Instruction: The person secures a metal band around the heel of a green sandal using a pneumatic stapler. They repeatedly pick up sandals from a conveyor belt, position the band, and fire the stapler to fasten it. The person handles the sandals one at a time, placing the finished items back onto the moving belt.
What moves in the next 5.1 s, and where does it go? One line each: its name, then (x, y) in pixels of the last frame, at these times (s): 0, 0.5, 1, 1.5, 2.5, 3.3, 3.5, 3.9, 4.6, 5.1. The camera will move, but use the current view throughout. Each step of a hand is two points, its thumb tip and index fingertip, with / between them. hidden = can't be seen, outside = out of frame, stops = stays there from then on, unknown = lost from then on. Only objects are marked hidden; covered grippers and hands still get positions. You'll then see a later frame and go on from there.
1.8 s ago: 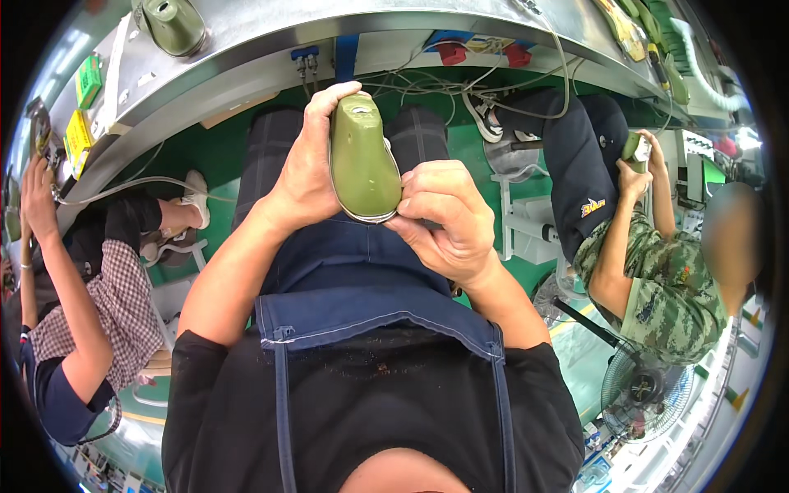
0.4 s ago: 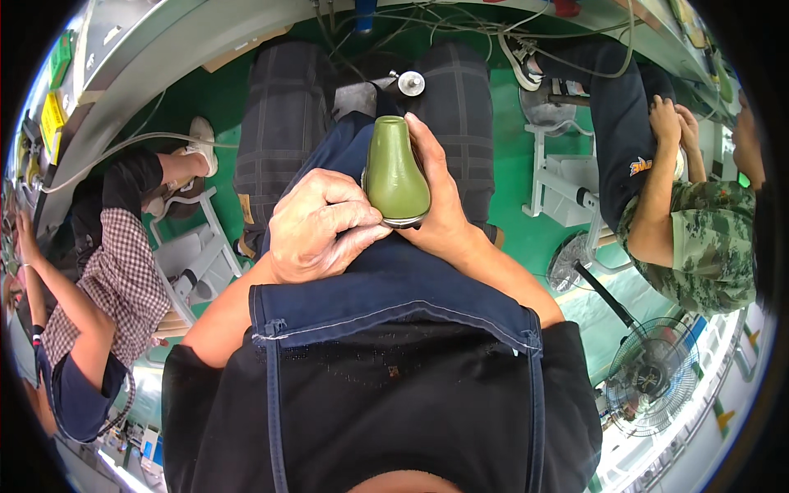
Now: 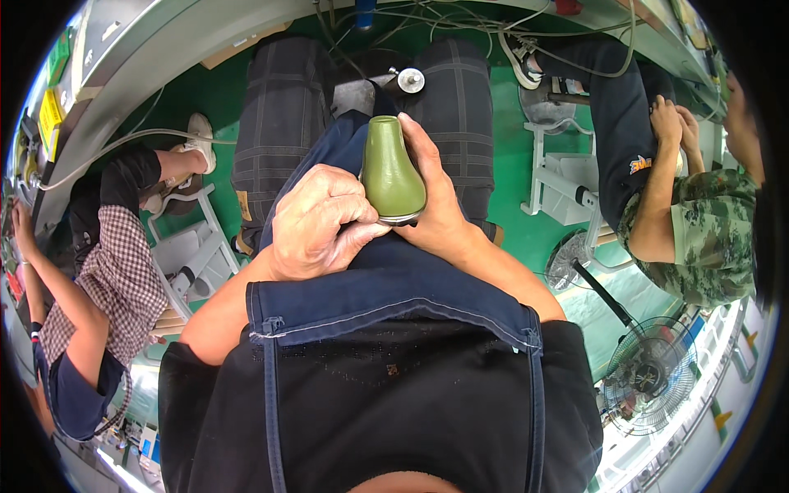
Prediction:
green sandal on a shoe last: (393, 170) (388, 160) (393, 131) (387, 120) (413, 150) hidden hidden hidden hidden hidden
left hand: (388, 226)/(370, 211) (399, 224)/(383, 107) (404, 137)/(410, 128) (372, 86)/(393, 52) (417, 170)/(456, 73) unknown
right hand: (367, 208)/(403, 116) (366, 195)/(400, 106) (368, 180)/(400, 102) (412, 112)/(403, 74) (478, 196)/(460, 60) unknown

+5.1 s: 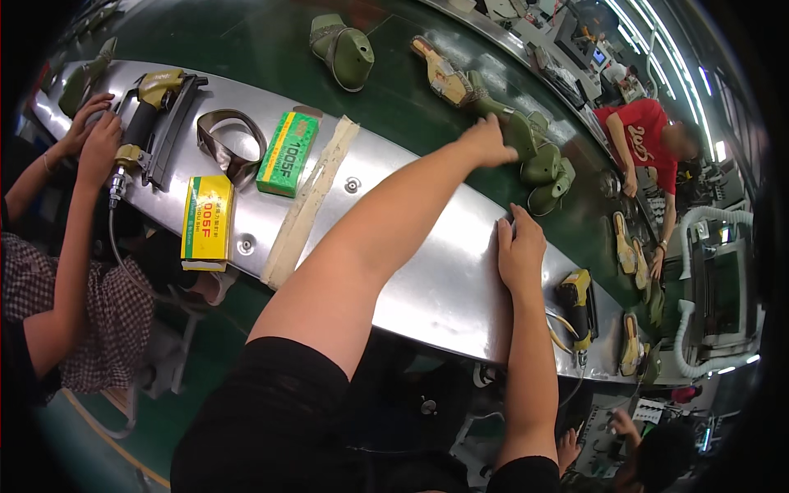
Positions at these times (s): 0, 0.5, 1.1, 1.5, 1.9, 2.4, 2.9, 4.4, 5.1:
green sandal on a shoe last: (446, 74) (446, 74) (431, 62) (402, 48) (445, 68) (464, 247) (458, 250) (474, 291) (470, 271)
green sandal on a shoe last: (510, 123) (497, 116) (521, 144) stops
metallic heel band: (229, 144) (229, 144) (229, 144) (229, 144) (229, 144) (229, 144) (267, 118) (483, 352) (496, 317)
left hand: (512, 156)/(486, 118) (520, 171)/(504, 122) (461, 82)/(420, 52) (410, 62)/(395, 58) (420, 70)/(424, 65) (356, 126)/(332, 88) (238, 114)/(248, 83) (519, 311)/(545, 258) (481, 272)/(497, 260)
right hand: (503, 224)/(515, 207) (503, 225)/(512, 208) (498, 224)/(509, 208) (495, 222)/(506, 205) (513, 218)/(567, 194) (476, 306)/(494, 288) (468, 314)/(490, 291) (509, 303)/(498, 281) (484, 346)/(497, 350)

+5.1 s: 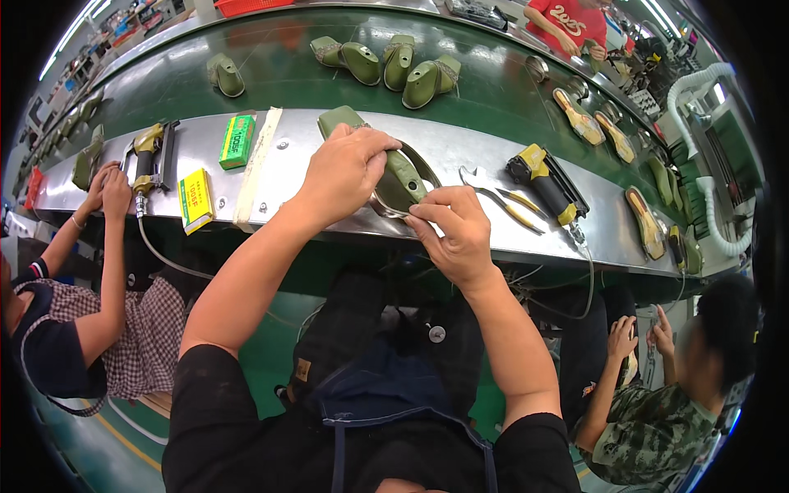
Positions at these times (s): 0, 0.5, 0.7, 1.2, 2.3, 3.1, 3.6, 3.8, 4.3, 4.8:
green sandal on a shoe last: (380, 163) (378, 156) (402, 190) (441, 371) (433, 363) stops
metallic heel band: (407, 185) (386, 196) (417, 227) (462, 346) (452, 320) (452, 324) (451, 326) (452, 326) (446, 328) (445, 328)
left hand: (379, 154)/(395, 144) (387, 169)/(399, 134) (397, 227)/(430, 156) (456, 382)/(438, 353) (451, 323)/(453, 313) (446, 327)/(456, 315) (453, 323)/(453, 317) (453, 324)/(452, 319) (444, 354)/(435, 326) (443, 372)/(435, 357)
right hand: (413, 217)/(421, 212) (388, 195)/(407, 146) (430, 209)/(424, 178) (464, 349)/(472, 334) (462, 326)/(462, 318) (464, 336)/(466, 320) (461, 338)/(464, 324) (465, 330)/(465, 322) (454, 338)/(455, 334) (431, 361)/(430, 359)

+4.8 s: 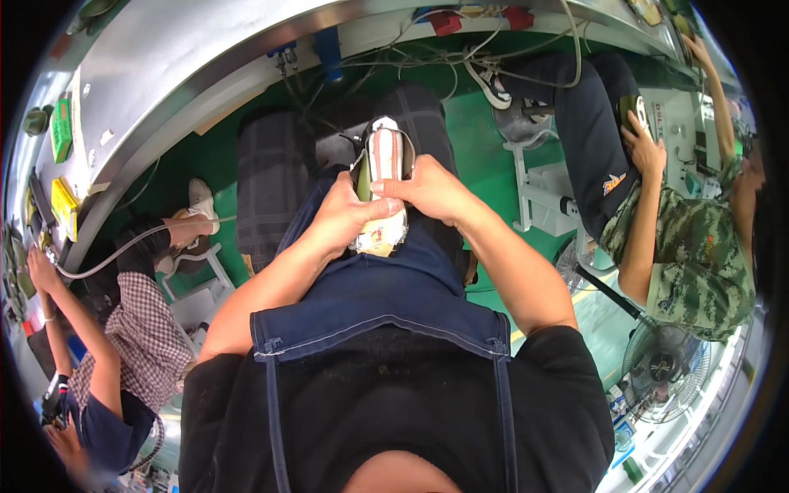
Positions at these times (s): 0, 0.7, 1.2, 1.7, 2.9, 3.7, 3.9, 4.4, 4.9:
yellow-handled lasting pliers: hidden hidden (454, 171) (453, 172) (435, 178) (427, 138) outside outside hidden
yellow and black pneumatic stapler: outside outside outside outside outside outside outside outside (488, 161)
left hand: (397, 199)/(385, 180) (399, 206)/(384, 186) (401, 202)/(373, 184) (401, 198)/(373, 182) (404, 202)/(377, 185) (401, 172)/(376, 186) stops
right hand: (376, 190)/(379, 185) outside (474, 191)/(469, 181) (475, 192)/(477, 180) (457, 192)/(458, 177) (468, 145)/(465, 130) (479, 0)/outside outside (523, 212)/(503, 165)

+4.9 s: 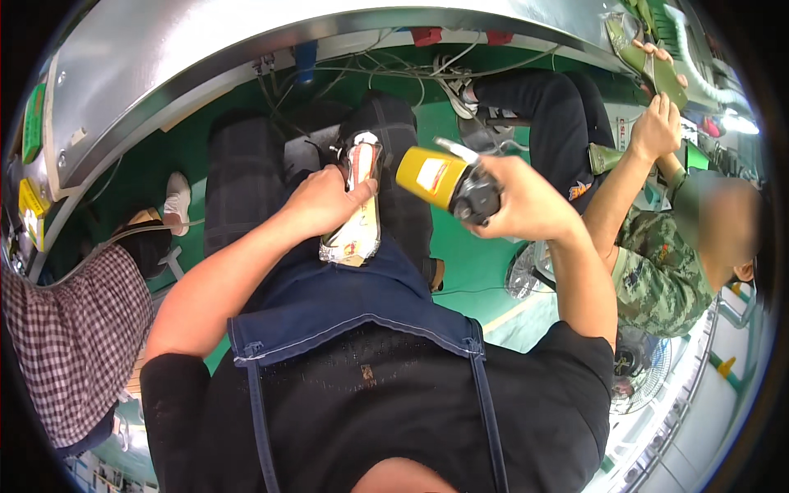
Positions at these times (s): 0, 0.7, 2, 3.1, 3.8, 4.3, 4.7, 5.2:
green sandal on a shoe last: (355, 200) (361, 216) (364, 202) (369, 188) (363, 190) (359, 208) (355, 219) (347, 235)
metallic heel band: (361, 147) (368, 161) (361, 153) (366, 142) (369, 139) (364, 156) (359, 169) (350, 183)
yellow-handled lasting pliers: hidden hidden (419, 33) (400, 182) (394, 186) (504, 12) hidden hidden
yellow and black pneumatic stapler: (450, 185) (440, 233) outside outside outside outside outside (354, 254)
left hand: (374, 185)/(347, 189) (382, 198)/(352, 200) (367, 213)/(335, 176) (371, 202)/(343, 164) (365, 165)/(373, 164) (360, 187)/(347, 171) (358, 207)/(342, 183) (355, 226)/(334, 197)
right hand: (476, 225)/(462, 184) (465, 261)/(452, 230) (429, 86)/(426, 59) (410, 199)/(412, 186) (421, 199)/(419, 184) (481, 43)/(492, 24) outside (393, 286)/(387, 230)

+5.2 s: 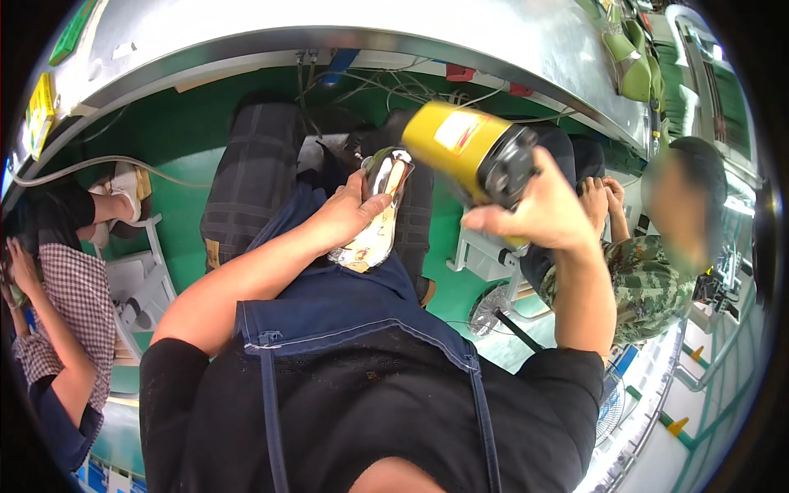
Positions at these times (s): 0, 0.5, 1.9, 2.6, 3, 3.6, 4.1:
green sandal on a shoe last: (374, 210) (372, 212) (389, 186) (397, 166) (385, 197) (377, 198) (375, 209)
metallic heel band: (390, 160) (389, 162) (403, 144) (390, 224) (383, 236) (382, 228) hidden
yellow and black pneumatic stapler: (471, 154) (431, 209) (538, 30) hidden hidden hidden hidden
left hand: (389, 198)/(365, 174) (390, 218)/(366, 178) (411, 197)/(402, 174) (400, 187)/(406, 95) (383, 233)/(377, 150) (370, 229)/(360, 164) (362, 240)/(360, 173)
right hand: (474, 210)/(467, 168) (452, 249)/(450, 231) outside (402, 237)/(433, 217) (399, 247)/(411, 174) (405, 197)/(387, 182) (388, 219)/(392, 190)

